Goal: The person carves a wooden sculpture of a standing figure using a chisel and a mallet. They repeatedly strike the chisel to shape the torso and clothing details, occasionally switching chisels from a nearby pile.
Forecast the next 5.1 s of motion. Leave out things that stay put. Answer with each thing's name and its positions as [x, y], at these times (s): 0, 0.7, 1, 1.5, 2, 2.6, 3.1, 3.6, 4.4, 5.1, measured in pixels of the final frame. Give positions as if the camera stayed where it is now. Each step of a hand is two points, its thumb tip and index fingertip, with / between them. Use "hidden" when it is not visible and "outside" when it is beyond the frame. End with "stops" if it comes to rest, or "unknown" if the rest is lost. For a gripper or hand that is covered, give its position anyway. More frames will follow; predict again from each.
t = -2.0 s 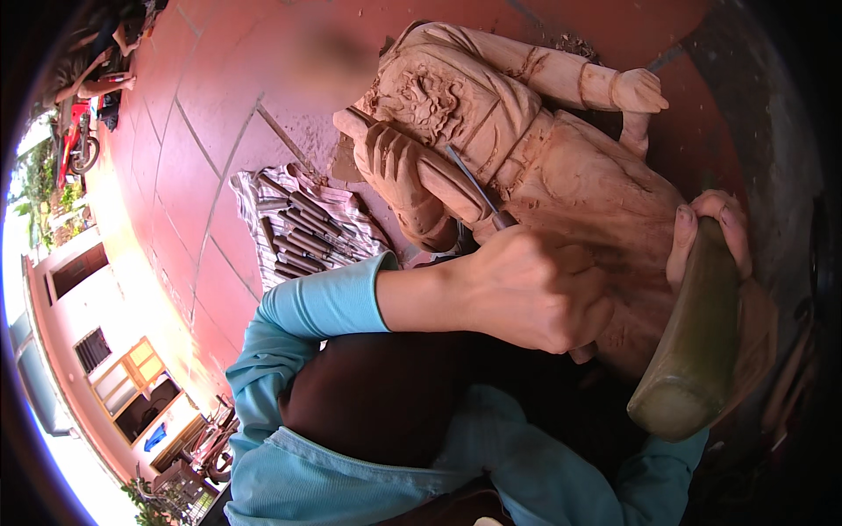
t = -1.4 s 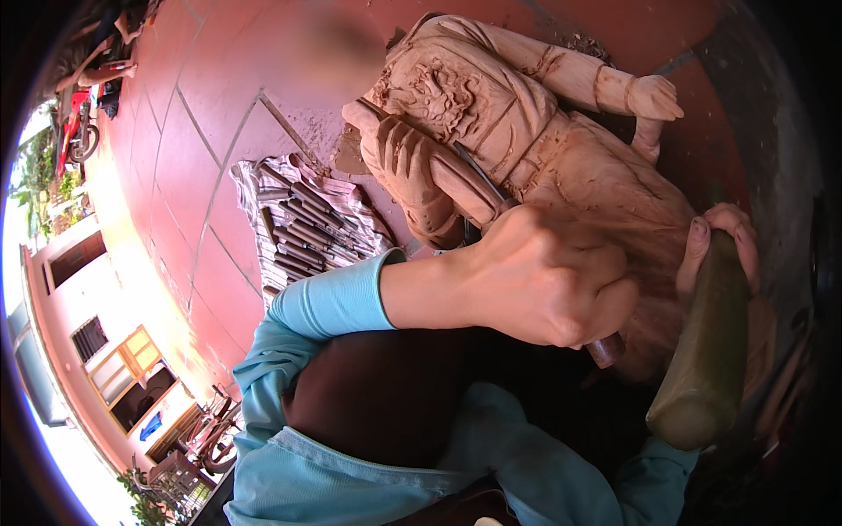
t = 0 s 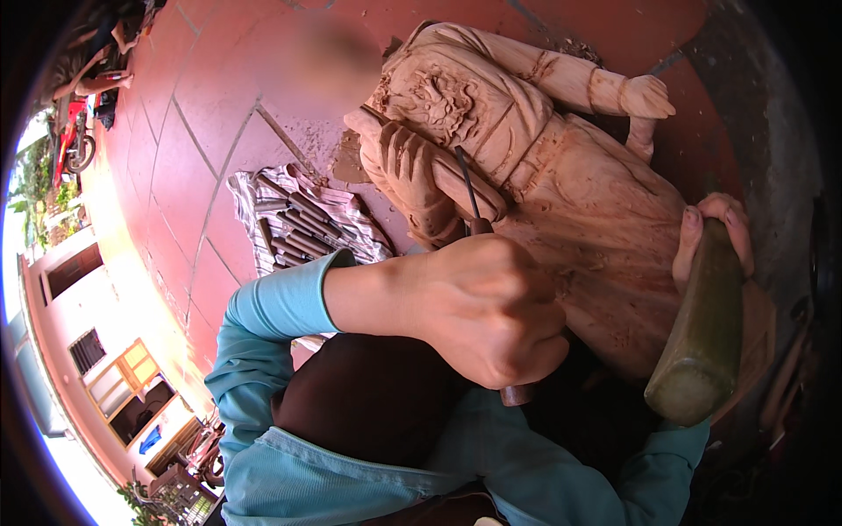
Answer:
wood-handled steel chisel: [482, 229] [471, 227] [469, 228] [458, 225] [492, 221] [500, 225] [485, 219] [478, 216] [509, 222] [499, 215]
green tapered mallet: [707, 316] [704, 316] [704, 315] [692, 321] [690, 323] [686, 328] [688, 328] [685, 329] [678, 335] [680, 335]
left hand: [528, 348]/[535, 330] [516, 357]/[515, 336] [510, 372]/[508, 340] [468, 364]/[459, 337] [554, 320]/[544, 299] [577, 304]/[560, 306] [533, 339]/[542, 321] [530, 324]/[520, 314] [611, 264]/[579, 295] [562, 305]/[564, 294]
right hand: [694, 208]/[731, 203] [690, 210]/[727, 205] [688, 210]/[726, 205] [689, 210]/[727, 204] [688, 210]/[726, 211] [682, 215]/[722, 221] [684, 213]/[723, 221] [686, 218]/[725, 229] [685, 221]/[719, 246] [684, 219]/[718, 242]

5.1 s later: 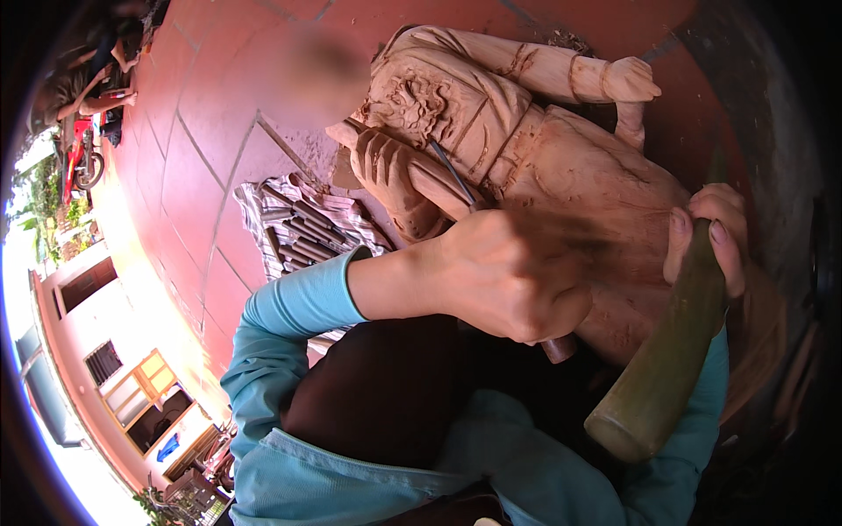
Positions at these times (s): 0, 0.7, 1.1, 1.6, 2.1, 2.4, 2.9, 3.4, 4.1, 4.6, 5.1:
wood-handled steel chisel: [482, 212] [377, 160] [383, 172] [370, 212] [309, 154] [379, 156] [386, 163] [355, 140] [447, 179] [296, 173] [471, 230]
green tapered mallet: [678, 330] [669, 315] [669, 315] [670, 316] [671, 317] [669, 314] [668, 316] [668, 315] [657, 299] [673, 302] [687, 296]
left hand: [551, 301]/[552, 290] [203, 213]/[278, 243] [259, 289]/[287, 261] [394, 330]/[355, 289] [349, 164]/[324, 174] [239, 119]/[252, 178] [223, 117]/[264, 199] [204, 39]/[273, 142] [533, 90]/[466, 123] [192, 151]/[282, 122] [541, 365]/[506, 338]
right hand: [679, 205]/[713, 227] [668, 197]/[694, 190] unknown

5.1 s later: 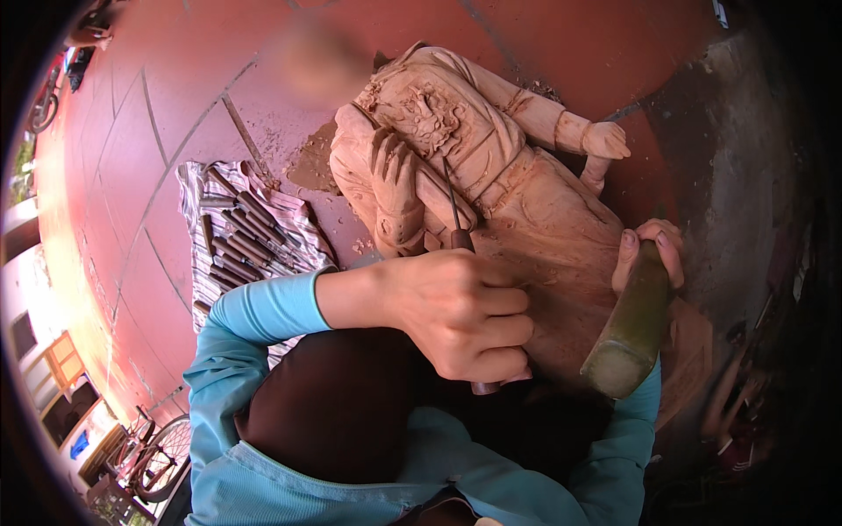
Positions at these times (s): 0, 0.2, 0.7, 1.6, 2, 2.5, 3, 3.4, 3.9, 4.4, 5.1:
wood-handled steel chisel: [462, 242] [478, 240] [473, 236] [488, 226] [487, 229] [494, 228] [497, 248] [495, 233] [492, 231] [479, 239] [492, 222]
green tapered mallet: [635, 313] [638, 309] [640, 306] [645, 306] [624, 340] [608, 332] [634, 334] [633, 334] stops
left hand: [520, 368]/[489, 343] [520, 371]/[515, 337] [507, 355]/[496, 333] [561, 332]/[524, 317] [553, 330]/[517, 312] [550, 313]/[539, 305] [544, 341]/[535, 330] [538, 317]/[532, 305] [535, 319]/[531, 308] [537, 352]/[509, 330] [569, 299]/[528, 300]
right hand: [631, 229]/[664, 230] [633, 226]/[664, 229] [633, 225]/[665, 228] [631, 225]/[663, 229] [635, 248]/[655, 290] [623, 245]/[636, 282] [638, 244]/[665, 274] [638, 242]/[664, 270] [635, 241]/[662, 265] [633, 239]/[659, 264] [628, 239]/[653, 266]

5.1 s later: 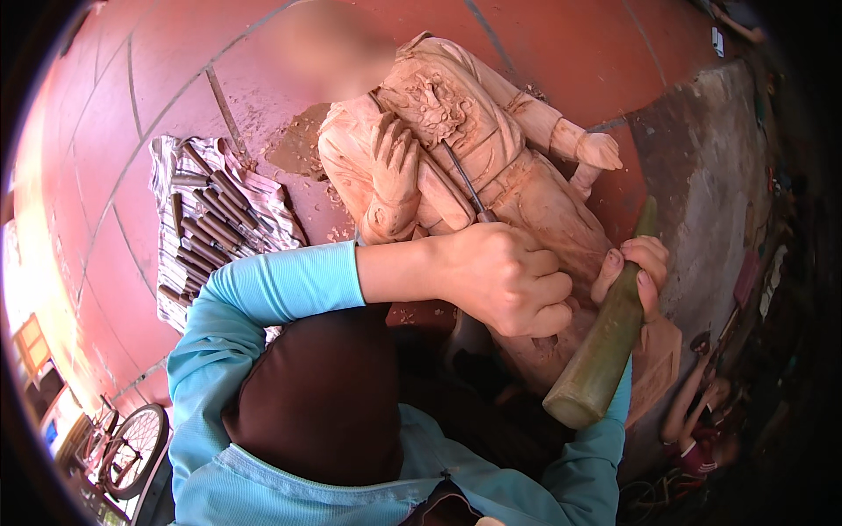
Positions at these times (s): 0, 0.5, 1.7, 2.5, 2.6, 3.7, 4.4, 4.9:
wood-handled steel chisel: [487, 220] [488, 230] [485, 229] [484, 229] [482, 229] [483, 221] [470, 230] [459, 228]
left hand: [557, 299]/[520, 299] [546, 311]/[528, 311] [593, 317]/[540, 317] [513, 332]/[519, 323] [512, 332]/[518, 323] [529, 330]/[521, 302] [516, 352]/[496, 329] [488, 362]/[477, 328]

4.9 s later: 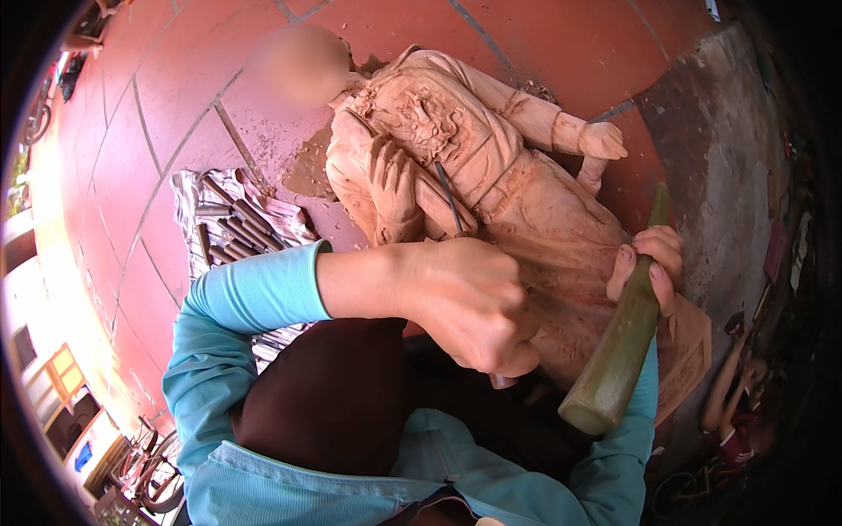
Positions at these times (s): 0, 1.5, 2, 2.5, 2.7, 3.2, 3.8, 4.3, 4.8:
wood-handled steel chisel: [464, 238] [463, 236] [468, 231] [466, 240] [465, 240] [511, 208] [495, 226] [491, 237] [483, 226]
left hand: [503, 368]/[488, 336] [500, 376]/[492, 337] [520, 344]/[508, 325] [511, 352]/[507, 331] [509, 361]/[514, 334] [587, 249]/[586, 243] [566, 294]/[566, 289] [556, 310]/[555, 305] [542, 313]/[554, 298]

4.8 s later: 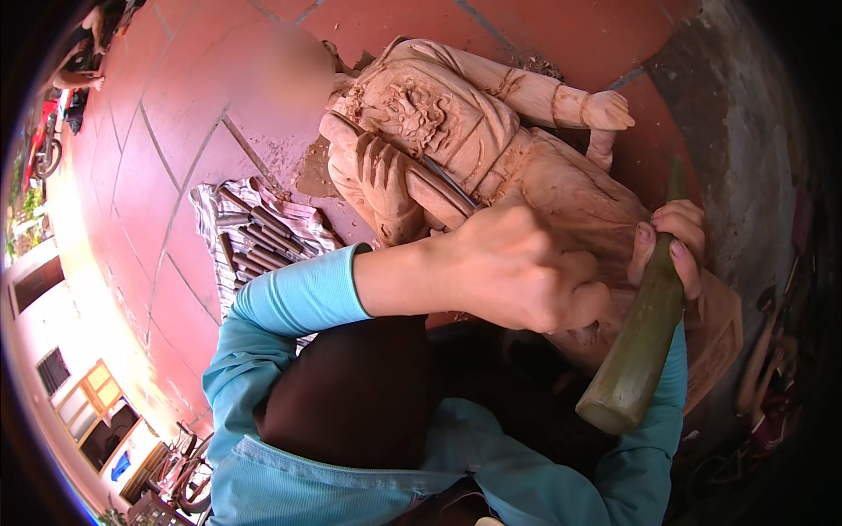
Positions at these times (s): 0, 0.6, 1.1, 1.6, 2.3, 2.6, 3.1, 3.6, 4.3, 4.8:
wood-handled steel chisel: [483, 212] [484, 216] [485, 225] [477, 220] [481, 223] [476, 224] [485, 205] [492, 208] [490, 195] [496, 203]
left hand: [552, 299]/[563, 283] [559, 296]/[564, 285] [561, 299]/[556, 297] [547, 302]/[558, 290] [535, 317]/[542, 303] [554, 321]/[552, 307] [562, 293]/[567, 275] [578, 278]/[576, 270] [584, 275]/[587, 258] [590, 254]/[590, 251]

